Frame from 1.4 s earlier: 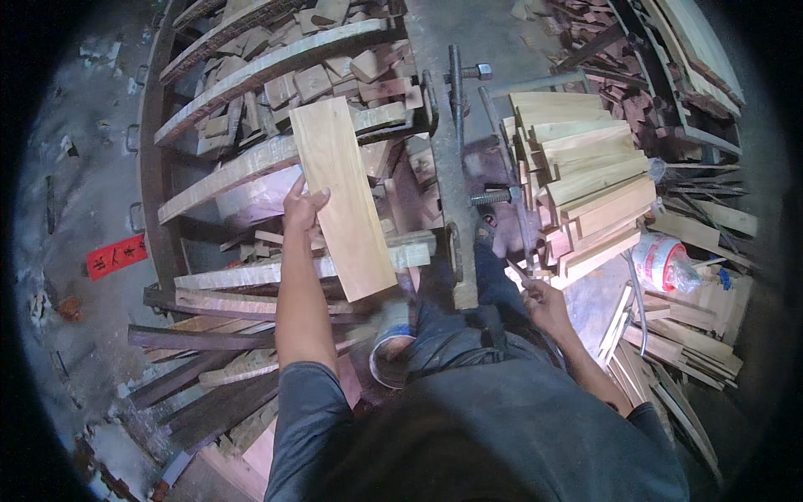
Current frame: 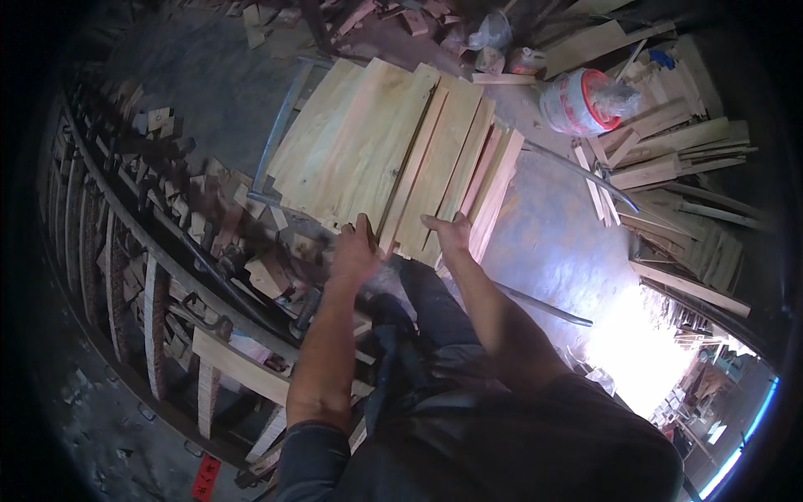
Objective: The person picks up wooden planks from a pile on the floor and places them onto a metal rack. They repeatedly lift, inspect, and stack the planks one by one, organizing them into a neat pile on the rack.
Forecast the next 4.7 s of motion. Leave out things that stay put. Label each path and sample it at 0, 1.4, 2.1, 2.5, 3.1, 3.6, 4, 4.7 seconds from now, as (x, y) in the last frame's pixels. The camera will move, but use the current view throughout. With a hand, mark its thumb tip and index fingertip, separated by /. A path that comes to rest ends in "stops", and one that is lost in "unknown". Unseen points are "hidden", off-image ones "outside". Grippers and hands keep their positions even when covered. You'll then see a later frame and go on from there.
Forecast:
narrow wooden plank: (399, 153) (258, 373) (234, 365) stops
yellowish wooden plank: hidden (413, 198) (262, 356) (244, 371) (202, 322) (139, 261) (141, 261) (127, 282)
pale grained wooden plank: (438, 169) (368, 262) (265, 373) (230, 372) (159, 346) (119, 260) (127, 257) (129, 264)
left hand: (378, 245)/(362, 222) (332, 413)/(307, 412) (285, 395)/(280, 372) (237, 404)/(237, 387) (186, 350)/(190, 336) (140, 298)/(135, 289) (147, 287)/(140, 292) (154, 303)/(141, 309)
right hand: (426, 221)/(445, 210) (405, 302)/(399, 264) (324, 397)/(315, 370) (274, 385)/(266, 358) (196, 366)/(190, 330) (139, 269)/(137, 248) (158, 265)/(149, 249) (270, 283)/(274, 263)

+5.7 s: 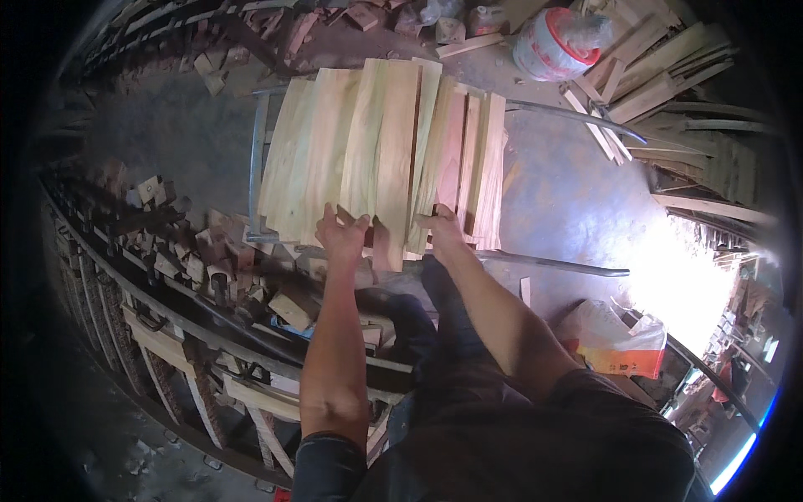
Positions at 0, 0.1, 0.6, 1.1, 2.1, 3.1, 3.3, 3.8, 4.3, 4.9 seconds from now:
long pale wooden plank: (395, 163) (398, 161) (385, 161) (337, 203) (303, 428) (262, 417) stops
greenish wooden plank: (425, 151) (431, 156) (459, 150) (415, 156) (289, 412) (264, 399) stops
bunch of pale wooden planks: hidden hidden hidden hidden hidden (355, 157) (352, 157) (371, 126) (362, 133) (210, 325)
left hand: (365, 219)/(327, 206) (369, 224)/(331, 210) (387, 257)/(377, 232) (337, 295)/(358, 278) (336, 445)/(333, 431) (319, 241)/(290, 228) (308, 201)/(282, 196) (380, 188)/(346, 179) (366, 190)/(337, 160) (231, 367)/(218, 337)
right hand: (417, 219)/(420, 208) (415, 218)/(419, 208) (442, 215)/(448, 206) (409, 235)/(409, 217) (357, 439)/(343, 425) (400, 212)/(405, 198) (391, 224)/(402, 202) (380, 238)/(393, 208) (374, 241)/(383, 207) (283, 342)/(277, 300)

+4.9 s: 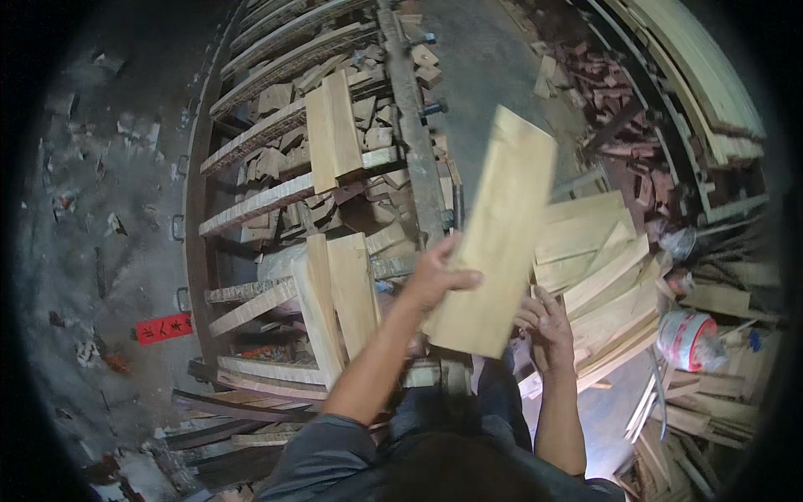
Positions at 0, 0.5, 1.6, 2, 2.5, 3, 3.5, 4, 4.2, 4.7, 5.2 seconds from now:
bunch of pale wooden planks: (496, 232) (306, 128) (302, 141) (298, 136) (298, 136) (298, 136) (298, 136) (298, 136) (298, 136) hidden hidden
small bunch of pale wooden planks: hidden hidden hidden (601, 271) (600, 263) (583, 286) (597, 270) (407, 146) (327, 134) stops
left hand: (481, 276)/(472, 239) (342, 161)/(320, 134) (295, 210)/(287, 204) (441, 229)/(437, 204) (556, 291)/(553, 273) (549, 317)/(547, 313) (565, 326)/(563, 300) (393, 215)/(395, 196) (332, 172)/(327, 172) (483, 212)/(478, 186) (536, 239)/(531, 216)
right hand: (547, 321)/(541, 288) (508, 341)/(510, 330) (515, 362)/(522, 353) (541, 356)/(541, 357) (575, 295)/(590, 293) (579, 292)/(586, 289) (584, 294)/(574, 285) (501, 278)/(510, 254) (503, 329)/(507, 314) (540, 368)/(548, 362) (578, 335)/(593, 347)

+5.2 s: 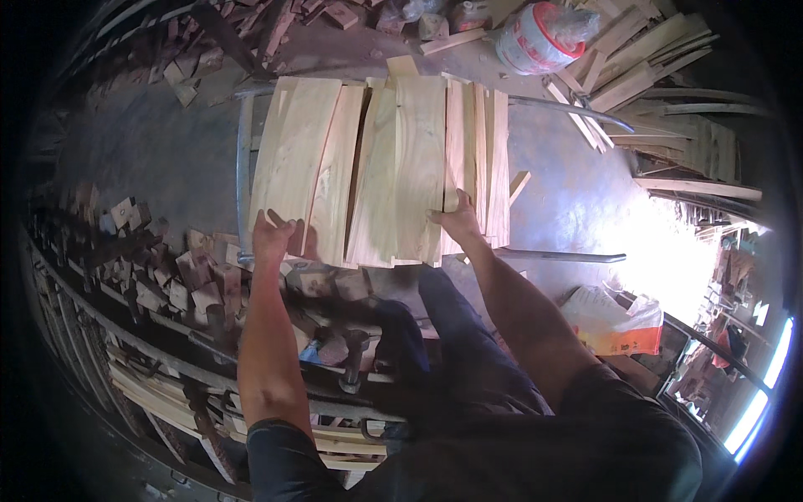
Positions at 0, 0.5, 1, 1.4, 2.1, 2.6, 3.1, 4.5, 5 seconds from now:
bunch of wide wooden planks: (408, 169) (385, 167) (378, 190) (361, 180) (340, 220) (140, 396) (153, 398) (147, 398) (147, 398)
left hand: (290, 221)/(268, 210) (327, 219)/(298, 206) (314, 221)/(289, 224) (305, 219)/(318, 231) (342, 278)/(330, 254) (160, 439)/(159, 410) (179, 413)/(174, 420) (367, 399)/(330, 399) (365, 394)/(338, 394)
right hand: (432, 215)/(464, 193) (397, 215)/(421, 194) (409, 247)/(399, 220) (373, 236)/(377, 210) (396, 272)/(387, 239) (163, 432)/(149, 403) (196, 418)/(171, 387) (446, 364)/(433, 350) (527, 321)/(521, 316)

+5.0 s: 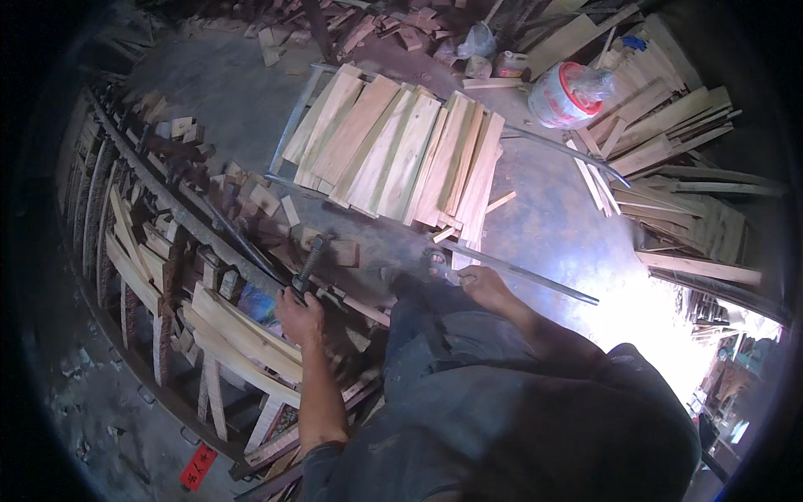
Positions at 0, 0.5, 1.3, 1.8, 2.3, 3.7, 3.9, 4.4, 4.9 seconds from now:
left hand: (308, 297)/(287, 289) (307, 298)/(290, 293) (305, 294)/(295, 289) (301, 299)/(292, 302) (310, 301)/(303, 308) (309, 283)/(316, 310) (319, 279)/(332, 301) (307, 264)/(329, 294) (227, 152)/(242, 167)
right hand: (463, 282)/(460, 279) (451, 278)/(449, 270) (370, 215)/(361, 208) (251, 184)/(239, 183) (285, 139)/(285, 139) (158, 186)/(154, 194) (157, 202)/(156, 205) (166, 208)/(173, 195) (176, 201)/(180, 199)

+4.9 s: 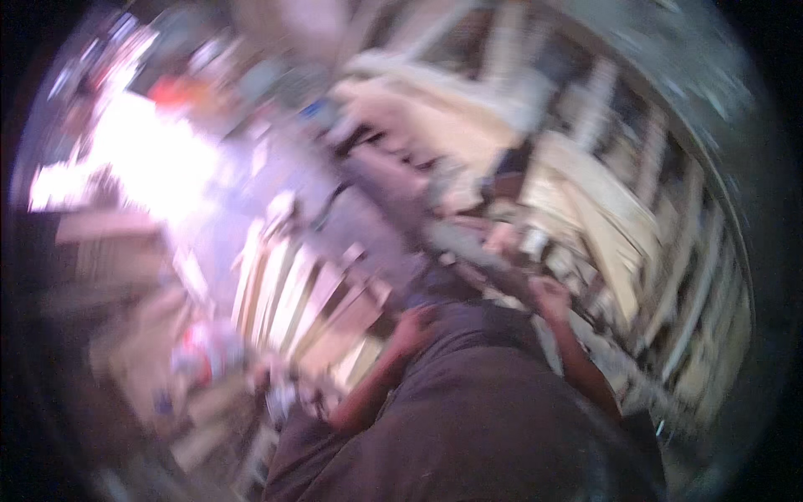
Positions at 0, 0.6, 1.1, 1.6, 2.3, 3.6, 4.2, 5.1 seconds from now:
stack of pinkish wooden planks: hidden (325, 281) (325, 281) (325, 281) (340, 289) (366, 332) (362, 316) (401, 345)
left hand: (442, 323)/(435, 302) (443, 386)/(433, 380) (368, 377)/(363, 375) (301, 335)/(299, 334) (295, 324)/(290, 328) (315, 354)/(315, 350) (314, 344)/(315, 342) (363, 385)/(361, 381)
right hand: (535, 282)/(533, 284) (556, 256)/(560, 260) (556, 277)/(565, 261) (363, 271)/(364, 251) (357, 258)/(364, 243) (377, 302)/(388, 285) (372, 291)/(381, 273) (404, 306)/(409, 286)

